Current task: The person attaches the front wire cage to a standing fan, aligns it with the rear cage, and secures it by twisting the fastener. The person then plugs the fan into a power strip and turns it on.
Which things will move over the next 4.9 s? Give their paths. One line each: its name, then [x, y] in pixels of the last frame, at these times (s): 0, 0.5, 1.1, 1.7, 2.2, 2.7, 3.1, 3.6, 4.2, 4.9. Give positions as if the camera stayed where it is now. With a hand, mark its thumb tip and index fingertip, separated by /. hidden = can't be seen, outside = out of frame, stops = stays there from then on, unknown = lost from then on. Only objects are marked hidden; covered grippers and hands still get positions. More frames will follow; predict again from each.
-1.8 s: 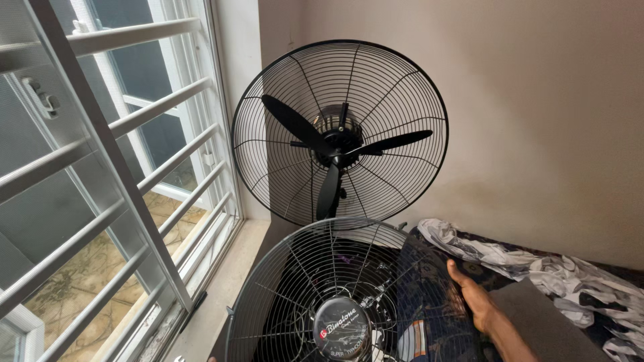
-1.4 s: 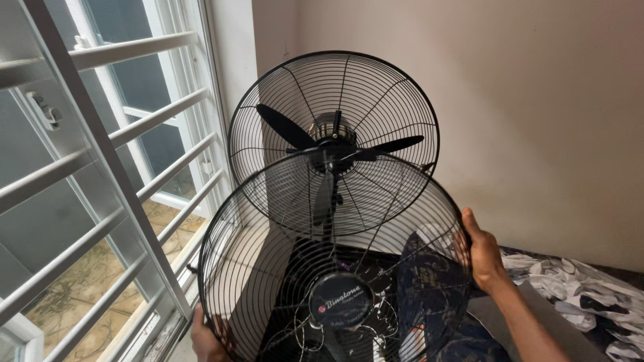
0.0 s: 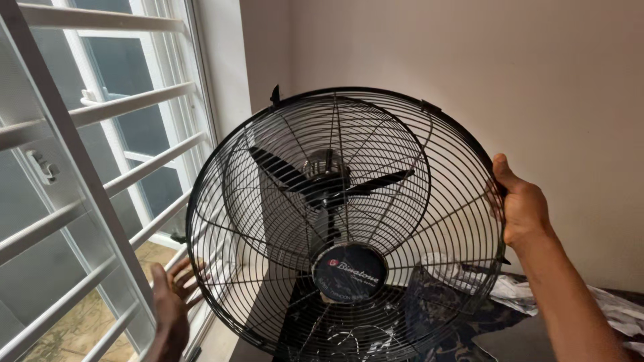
black front wire cage with logo badge: [347, 246] [334, 240] [336, 227] [331, 198] [337, 200] stops
left hand: [151, 264]/[192, 259] [156, 253]/[175, 252] [183, 199]/[210, 213] [197, 168]/[210, 184] [247, 181]/[220, 179] [247, 183]/[224, 178] [248, 185]/[223, 178] stops
right hand: [502, 157]/[483, 172] [471, 139]/[465, 170] [438, 116]/[440, 151] [439, 180]/[444, 173] [440, 181]/[450, 176] [437, 181]/[446, 176] [435, 183]/[445, 179] [433, 186]/[446, 180] stops

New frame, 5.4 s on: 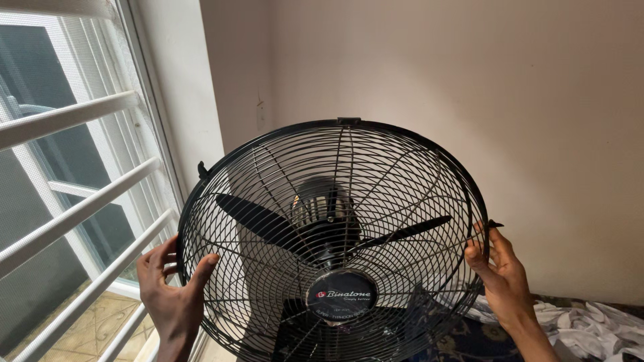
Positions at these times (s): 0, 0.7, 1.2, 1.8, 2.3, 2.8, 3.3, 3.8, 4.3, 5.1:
black front wire cage with logo badge: [338, 269] [337, 269] [335, 267] [334, 266] [335, 266] [335, 268] [328, 268] [333, 272] [339, 276] [320, 281]
left hand: [213, 257]/[180, 241] [213, 258]/[181, 239] [211, 260]/[176, 238] [213, 260]/[175, 239] [214, 262]/[176, 236] [216, 263]/[175, 236] [214, 261]/[168, 231] [203, 267]/[172, 237] [174, 202]/[182, 196] [191, 189]/[191, 198]
right hand: [472, 251]/[481, 226] [469, 252]/[475, 228] [468, 252]/[471, 234] [465, 251]/[466, 233] [466, 252]/[479, 228] [389, 214]/[417, 156] [236, 154]/[244, 146] [223, 153]/[248, 150] [222, 154]/[249, 151] [199, 173]/[218, 165]

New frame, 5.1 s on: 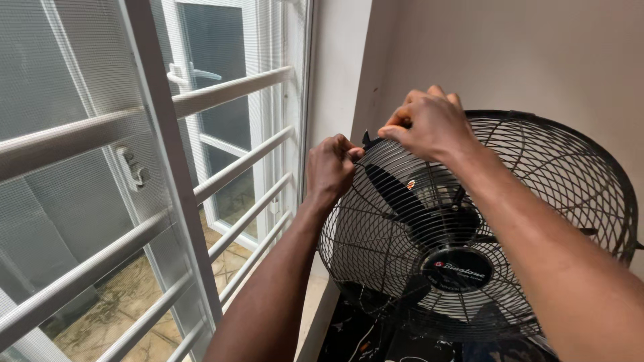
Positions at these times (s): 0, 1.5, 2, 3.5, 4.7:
left hand: [360, 148]/[357, 156] [360, 128]/[371, 142] [362, 135]/[366, 147] [353, 138]/[366, 157] [382, 132]/[375, 150]
right hand: [379, 136]/[392, 132] [374, 137]/[381, 141] stops

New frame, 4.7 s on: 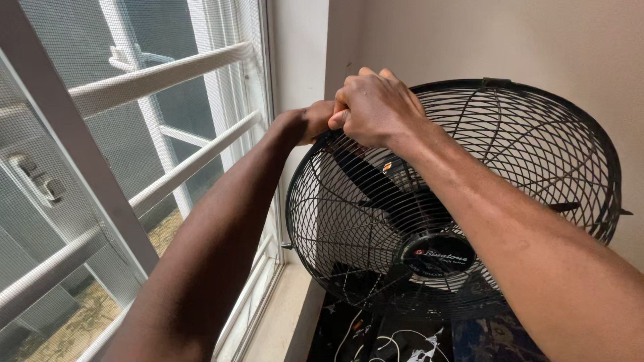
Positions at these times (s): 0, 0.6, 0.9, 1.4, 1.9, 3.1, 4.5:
black front wire cage with logo badge: [446, 223] [447, 227] [445, 228] [450, 237] [449, 241] [407, 209] [493, 228]
black standing fan: [423, 204] [423, 204] [423, 204] [423, 204] [432, 207] [407, 193] [460, 209]
left hand: [351, 108]/[345, 129] [347, 121]/[340, 134] [307, 112]/[322, 136] [341, 144]/[321, 125] [347, 148]/[326, 135] outside [625, 209]/[623, 209]
right hand: [333, 119]/[344, 120] [334, 122]/[344, 123] [338, 120]/[346, 129] [362, 123]/[374, 110] [613, 146]/[562, 157] [580, 212]/[568, 213] [599, 243]/[592, 242]

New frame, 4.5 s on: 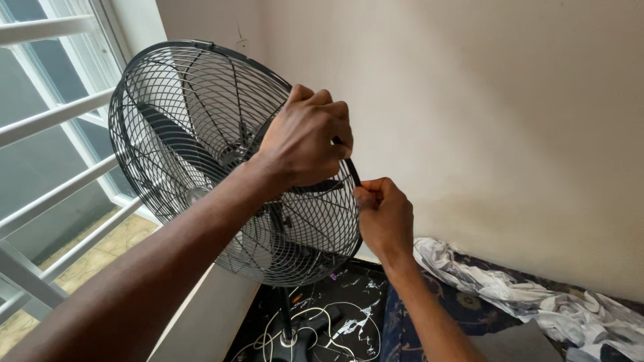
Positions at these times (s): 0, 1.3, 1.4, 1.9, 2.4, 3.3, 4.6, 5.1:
left hand: [336, 152]/[339, 153] [331, 167]/[327, 172] [327, 165]/[326, 171] [330, 168]/[328, 176] [337, 171]/[335, 173] [137, 52]/[125, 43] [157, 25]/[143, 33] [162, 31]/[140, 46]
right hand: [358, 189]/[361, 190] [347, 204]/[343, 184] [349, 203]/[343, 186] [348, 184]/[339, 184] [348, 181]/[341, 172] [368, 176]/[331, 153] [351, 167]/[325, 155] [346, 162]/[322, 155]

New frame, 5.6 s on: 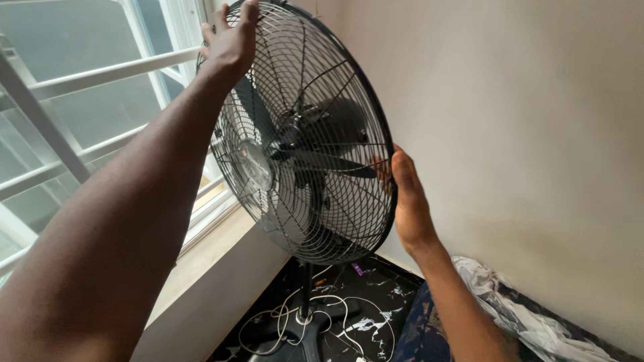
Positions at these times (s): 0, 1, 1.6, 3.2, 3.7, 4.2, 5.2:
black front wire cage with logo badge: [277, 153] [268, 160] [260, 163] [269, 152] [234, 158] [191, 170] [215, 212]
black standing fan: [307, 139] [276, 140] [260, 139] [249, 140] [211, 135] [171, 154] [199, 198]
left hand: [254, 3]/outside [193, 71]/[211, 81] [190, 98]/[197, 106] [155, 167]/[156, 177] [145, 172]/[144, 181] [144, 183]/[148, 187] [188, 222]/[189, 221]
right hand: [403, 159]/[383, 142] [281, 103]/[350, 80] [319, 105]/[376, 88] [320, 75]/[371, 44] unknown

